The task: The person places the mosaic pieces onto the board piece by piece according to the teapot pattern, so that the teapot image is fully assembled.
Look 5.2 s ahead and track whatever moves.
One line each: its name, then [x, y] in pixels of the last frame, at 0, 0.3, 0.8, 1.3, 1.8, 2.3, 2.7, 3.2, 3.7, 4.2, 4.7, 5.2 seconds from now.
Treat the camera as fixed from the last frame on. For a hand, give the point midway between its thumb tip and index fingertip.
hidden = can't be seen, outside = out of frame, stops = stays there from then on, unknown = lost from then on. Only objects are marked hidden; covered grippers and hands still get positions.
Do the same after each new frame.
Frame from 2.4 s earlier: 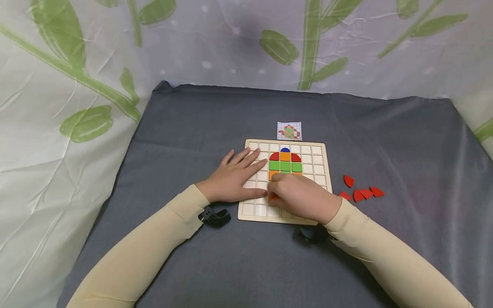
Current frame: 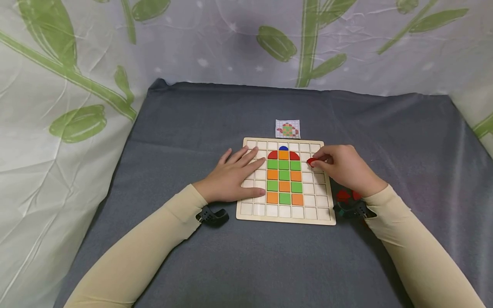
red quarter-circle tile: [343, 195] [343, 195] [343, 195] [343, 195] [341, 196] [339, 192] [331, 178] [320, 170] [318, 177] stops
red quarter-circle tile: [344, 204] [344, 204] [344, 204] [344, 204] [344, 204] [344, 204] [344, 204] [344, 204] [344, 204] [344, 204] [342, 203] [337, 192]
right hand: [305, 165] [302, 169] [299, 171] [322, 173] [329, 196] [328, 195] [319, 179] [313, 174] [312, 178] [315, 178] [335, 208] [331, 198]

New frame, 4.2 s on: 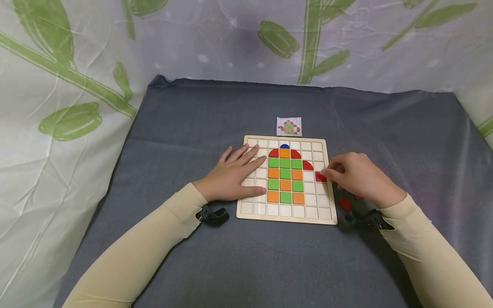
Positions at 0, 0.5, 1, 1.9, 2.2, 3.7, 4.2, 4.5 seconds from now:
red quarter-circle tile: [345, 204] [344, 203] [339, 192] [328, 189] [326, 190] [319, 187] stops
right hand: [316, 177] [337, 208] [332, 197] [319, 190] [319, 194] [311, 192] stops

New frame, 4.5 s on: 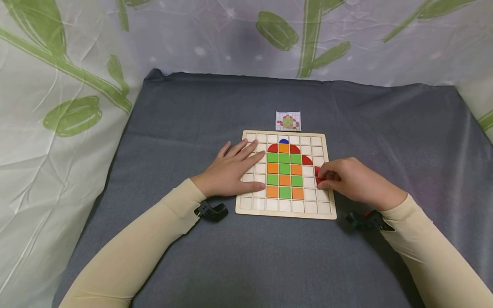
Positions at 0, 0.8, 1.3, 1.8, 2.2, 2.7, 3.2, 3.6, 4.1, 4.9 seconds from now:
red quarter-circle tile: hidden hidden [357, 188] [354, 184] [337, 188] [314, 193] [310, 196] stops
right hand: [311, 185] [319, 181] [344, 182] [341, 188] [336, 192] [308, 198] [308, 202] [306, 200] [316, 191] [354, 185]

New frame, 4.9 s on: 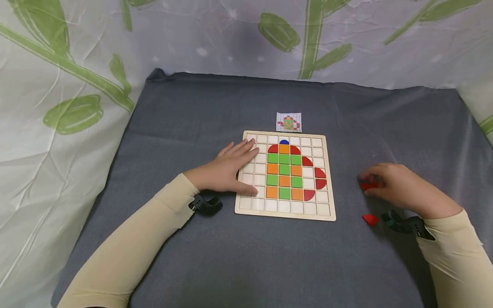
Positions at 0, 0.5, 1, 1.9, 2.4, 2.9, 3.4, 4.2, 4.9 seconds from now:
red quarter-circle tile: [367, 186] [360, 183] [327, 179] [254, 167] [248, 169] stops
red quarter-circle tile: [378, 186] [378, 186] [378, 186] [378, 186] [378, 186] [378, 186] hidden hidden [364, 179]
left hand: [253, 168] [242, 174] stops
right hand: [354, 187] [347, 187] [315, 182] [247, 170] [242, 171] [247, 171] [286, 172] [358, 179] [350, 184]

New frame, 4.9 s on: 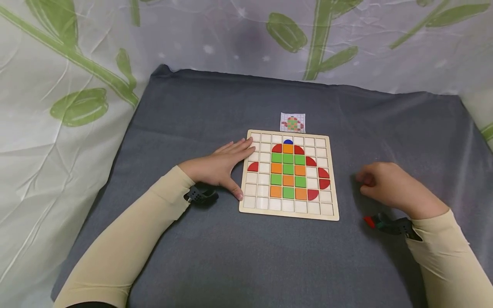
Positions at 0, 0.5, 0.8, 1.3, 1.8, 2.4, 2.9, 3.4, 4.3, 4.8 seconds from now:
red quarter-circle tile: [367, 181] [313, 163] [282, 161] [264, 162] [263, 168] stops
red quarter-circle tile: [370, 222] [370, 222] [370, 222] [370, 222] [370, 222] [370, 222] [370, 222] [370, 222] [361, 212] [301, 181]
right hand: [353, 185] [300, 170] [275, 169] [257, 167] [258, 171] [260, 174] [298, 177] [337, 196] [354, 215] [294, 185]

